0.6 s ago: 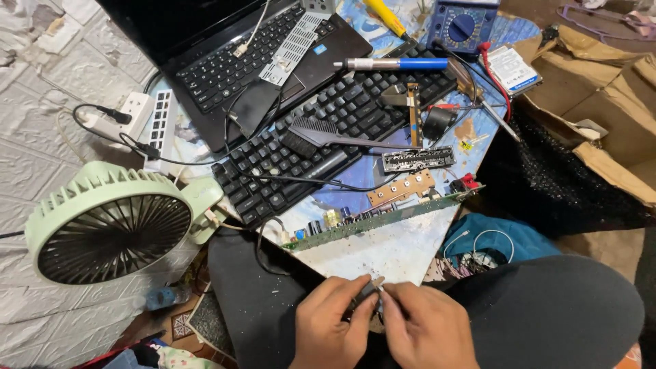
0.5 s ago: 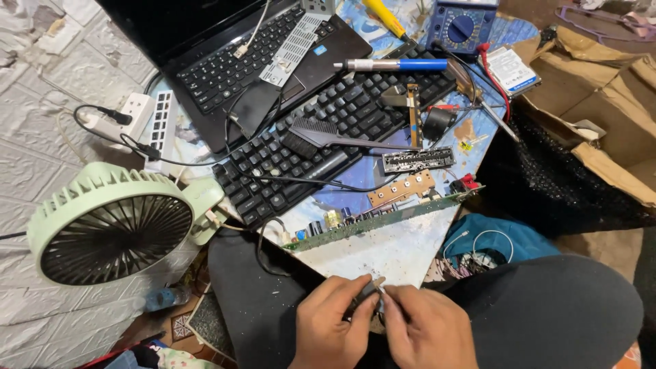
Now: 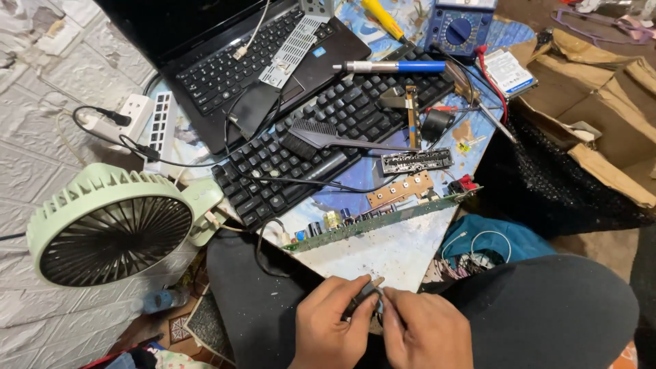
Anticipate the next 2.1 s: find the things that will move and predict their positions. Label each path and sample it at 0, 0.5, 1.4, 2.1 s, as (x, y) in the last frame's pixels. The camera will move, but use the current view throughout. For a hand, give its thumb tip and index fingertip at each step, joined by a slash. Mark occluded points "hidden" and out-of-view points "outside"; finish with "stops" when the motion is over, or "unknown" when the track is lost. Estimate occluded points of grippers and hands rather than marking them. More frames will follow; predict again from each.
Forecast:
small black motor-like part: (365, 295) (361, 294) (337, 279) (333, 308)
gray brush with comb edge: (330, 138) (330, 138) (320, 140) (358, 333)
small metal scissors: (380, 297) (382, 285) (384, 261) (384, 261)
left hand: (372, 294)/(368, 276) (369, 295)/(364, 278) (347, 278)/(353, 259) (345, 313)/(354, 298)
right hand: (386, 303)/(384, 291) (401, 295)/(399, 283) (353, 163)/(348, 137) (406, 309)/(375, 289)

